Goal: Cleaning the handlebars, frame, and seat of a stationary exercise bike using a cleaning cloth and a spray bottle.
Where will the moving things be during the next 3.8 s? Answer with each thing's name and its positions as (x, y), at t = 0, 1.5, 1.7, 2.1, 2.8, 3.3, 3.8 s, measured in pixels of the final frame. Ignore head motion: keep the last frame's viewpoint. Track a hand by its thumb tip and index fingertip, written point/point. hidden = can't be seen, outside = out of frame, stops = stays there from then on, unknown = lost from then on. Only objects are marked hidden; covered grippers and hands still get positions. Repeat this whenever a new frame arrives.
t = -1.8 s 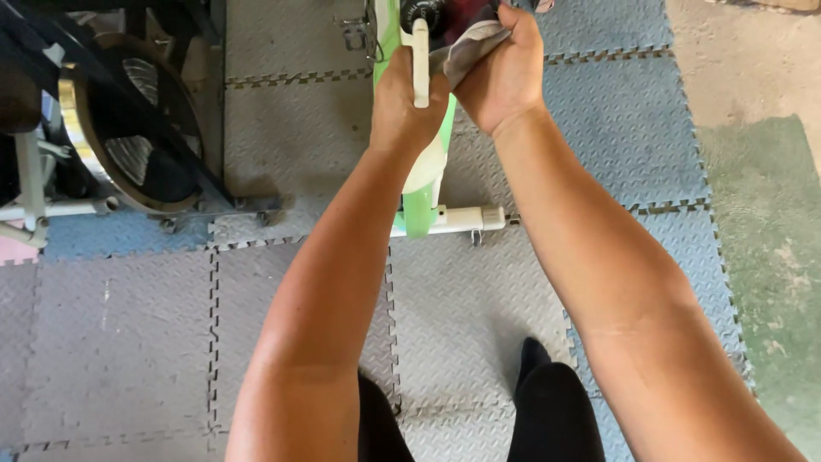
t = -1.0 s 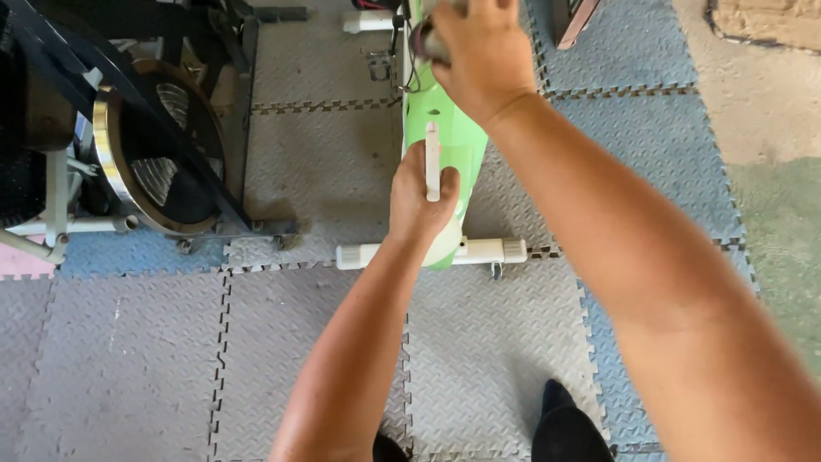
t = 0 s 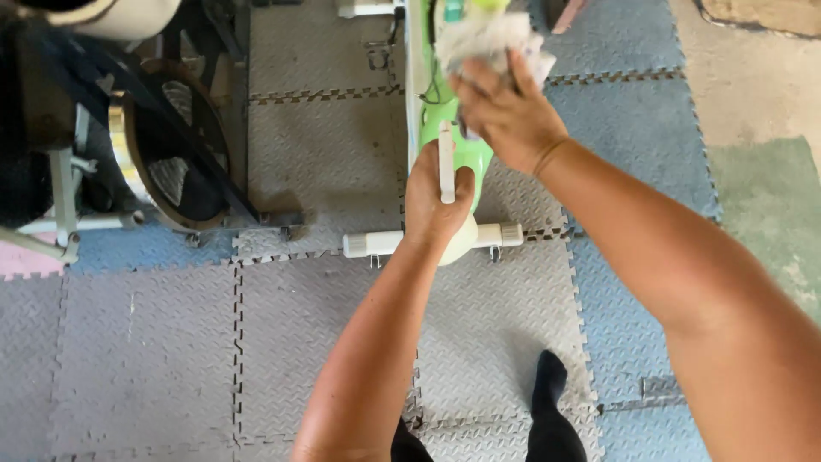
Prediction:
pale yellow spray bottle with white trigger head: (448, 187) (425, 174) (426, 164) (401, 193) (394, 198) (401, 205) (404, 216)
white and purple cleaning cloth: (490, 49) (455, 101) (482, 79) (428, 64) (378, 66) (439, 121) (462, 125)
left hand: (458, 172)/(453, 156) (435, 162)/(424, 156) (440, 160)/(424, 157) (415, 178)/(406, 161) (404, 186)/(399, 172) (410, 191)/(407, 184) (415, 202)/(412, 186)
right hand: (485, 129)/(468, 120) (433, 143)/(465, 105) (477, 100)/(477, 83) (425, 84)/(447, 38) (394, 72)/(399, 65) (417, 166)/(434, 128) (418, 148)/(448, 114)

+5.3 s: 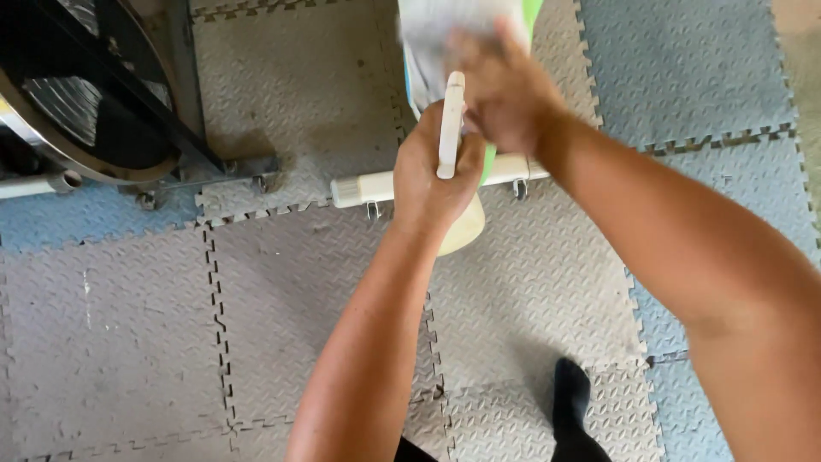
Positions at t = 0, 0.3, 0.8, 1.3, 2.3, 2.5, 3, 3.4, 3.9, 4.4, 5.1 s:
pale yellow spray bottle with white trigger head: (448, 159) (430, 167) (408, 204) (433, 205) (421, 224) (414, 224) (419, 234) (420, 228) (421, 209) (428, 210) (403, 194)
white and purple cleaning cloth: (449, 32) (406, 38) (481, 129) (455, 119) (460, 146) (448, 71) (467, 161) (474, 174) (456, 94) (456, 129) (477, 82)
left hand: (468, 135)/(465, 113) (451, 147)/(448, 122) (424, 182)/(416, 161) (446, 188)/(436, 163) (439, 213)/(432, 184) (434, 213)/(427, 193) (437, 225)/(429, 199) (436, 219)/(429, 193) (433, 203)/(426, 179) (437, 200)/(429, 172) (422, 181)/(419, 158)
right hand: (467, 99)/(456, 73) (443, 65)/(437, 56) (456, 175)/(451, 158) (438, 122)/(499, 86) (430, 149)/(474, 114) (415, 92)/(476, 47) (424, 155)/(484, 125) (454, 165)/(474, 153) (480, 105)/(481, 75) (440, 170)/(433, 148) (478, 114)/(470, 96)

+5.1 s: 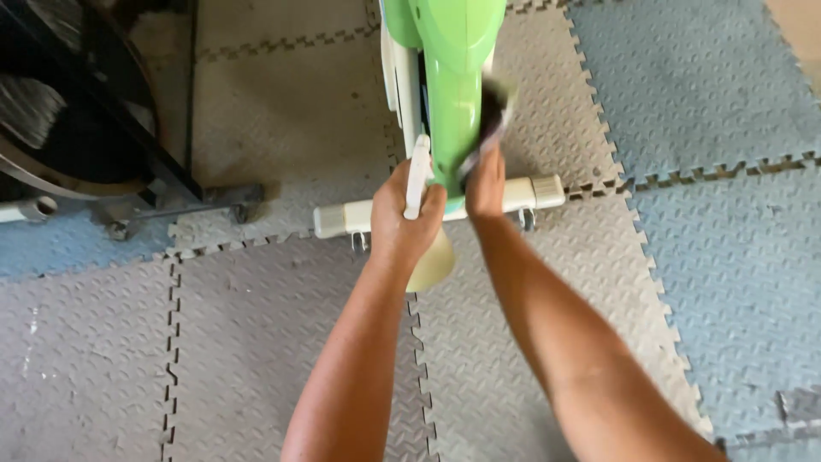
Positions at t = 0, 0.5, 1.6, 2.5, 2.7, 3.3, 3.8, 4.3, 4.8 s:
pale yellow spray bottle with white trigger head: (413, 201) (432, 196) (460, 189) (465, 196) (469, 195) (480, 204) (496, 249) (504, 310) hidden
white and purple cleaning cloth: (491, 122) (523, 99) (539, 6) (441, 104) (432, 96) (453, 130) (492, 150) (524, 252) outside
left hand: (434, 188)/(432, 168) (449, 183)/(445, 158) (484, 168)/(480, 147) (495, 175)/(485, 143) (498, 172)/(489, 136) (509, 180)/(500, 150) (517, 236)/(507, 198) (540, 285)/(513, 234) unknown
right hand: (491, 150)/(484, 137) (531, 94)/(511, 80) (483, 45)/(552, 8) (428, 162)/(421, 111) (432, 137)/(423, 84) (451, 161)/(473, 104) (482, 149)/(497, 152) (545, 254)/(520, 254) outside

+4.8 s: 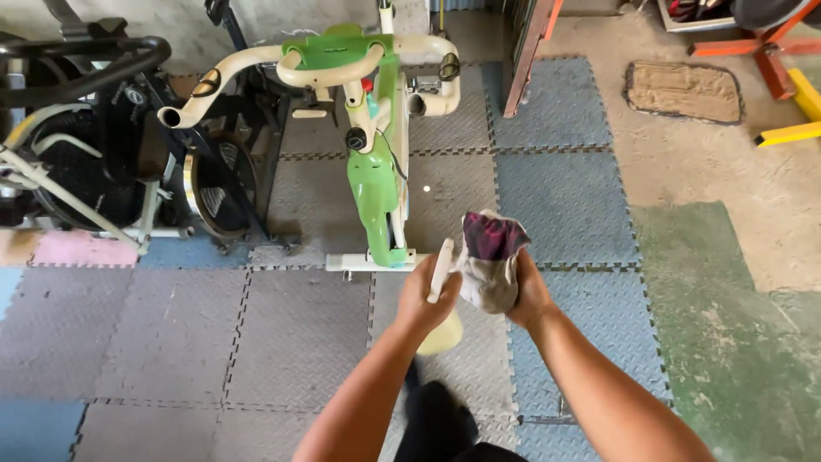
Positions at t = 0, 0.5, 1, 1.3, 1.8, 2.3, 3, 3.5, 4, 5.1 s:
pale yellow spray bottle with white trigger head: (436, 287) (489, 175) (501, 104) (530, 60) (513, 37) (486, 20) (410, 36) (401, 38) (396, 33) (405, 30)
white and purple cleaning cloth: (490, 257) (510, 115) (469, 37) (464, 15) (505, 8) outside (379, 9) (347, 31) (364, 31) (372, 50)
left hand: (455, 276)/(448, 260) (513, 153)/(500, 128) (525, 83)/(508, 57) (546, 47)/(529, 19) (515, 24)/(496, 9) (486, 15)/(458, 1) (410, 25)/(389, 37) (396, 26)/(389, 45) (393, 21)/(388, 42) (398, 23)/(389, 38)
right hand: (518, 239)/(484, 237) (532, 115)/(501, 124) (488, 41)/(470, 57) (481, 8)/(470, 37) outside outside outside/(373, 9) (344, 23)/(351, 30) (342, 32)/(350, 42) (368, 52)/(358, 62)

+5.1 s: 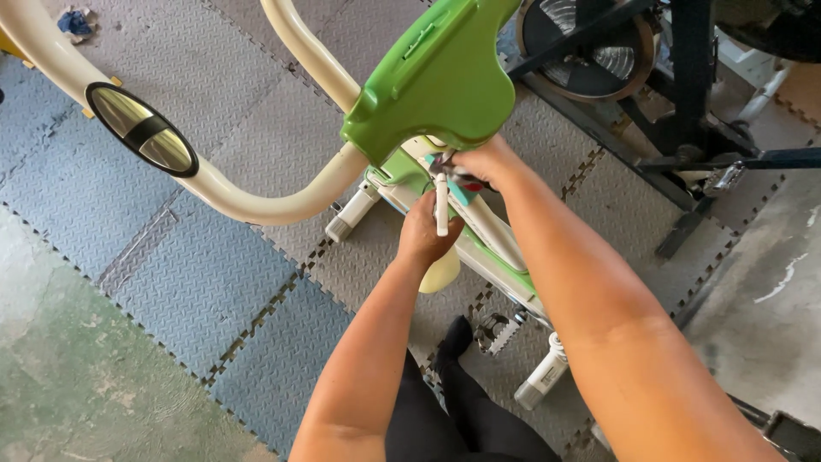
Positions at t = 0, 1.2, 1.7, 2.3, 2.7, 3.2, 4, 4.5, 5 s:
pale yellow spray bottle with white trigger head: (443, 223) (416, 229) (437, 215) (416, 225) (406, 232) (409, 232) (420, 239) (417, 239) (412, 243)
white and purple cleaning cloth: (454, 169) (464, 213) (491, 183) (458, 164) (455, 186) (456, 169) (464, 175) (506, 181) (449, 184)
left hand: (458, 220)/(445, 195) (429, 224)/(433, 191) (446, 222)/(443, 213) (428, 225)/(429, 206) (419, 224)/(425, 192) (422, 216)/(433, 194) (423, 234)/(429, 198) stops
right hand: (444, 155)/(446, 139) (475, 202)/(473, 195) (510, 177)/(490, 154) (455, 169)/(468, 156) (463, 157)/(478, 145) (451, 180)/(464, 153) (463, 168)/(474, 157) (506, 171)/(504, 165) (467, 176)/(475, 152)

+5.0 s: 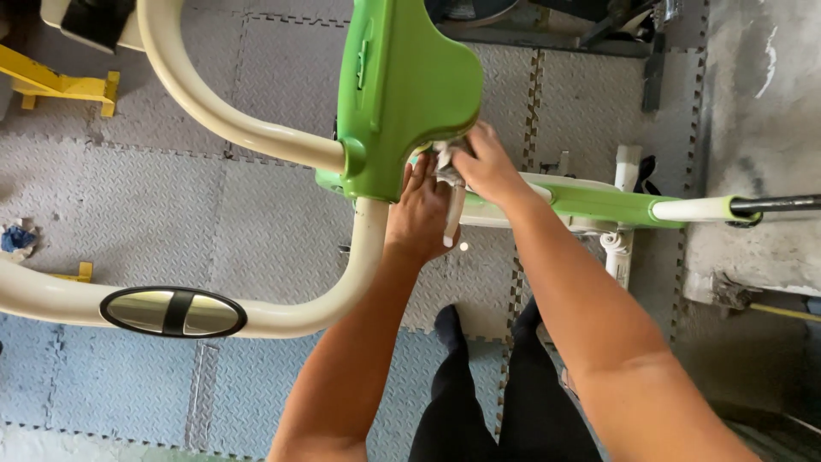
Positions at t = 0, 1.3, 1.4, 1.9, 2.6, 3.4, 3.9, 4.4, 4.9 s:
pale yellow spray bottle with white trigger head: (450, 231) (450, 227) (452, 229) (452, 232) (453, 233) (447, 243) (454, 224) (436, 249) (438, 246)
white and purple cleaning cloth: (448, 160) (486, 146) (480, 152) (483, 151) (479, 149) (509, 162) (491, 174) (470, 179) (477, 177)
left hand: (450, 220)/(437, 183) (452, 219)/(439, 187) (453, 217)/(443, 181) (451, 218)/(443, 185) (454, 222)/(441, 195) (455, 228)/(452, 187) (464, 223)/(451, 210) (445, 233)/(444, 202) (441, 235)/(441, 207)
right hand: (460, 142)/(451, 117) (495, 148)/(482, 151) (464, 173)/(469, 148) (440, 184)/(466, 144) (462, 182)/(469, 154) (511, 182)/(506, 174) (492, 195)/(486, 182) (460, 199)/(454, 186) (464, 193)/(463, 176)

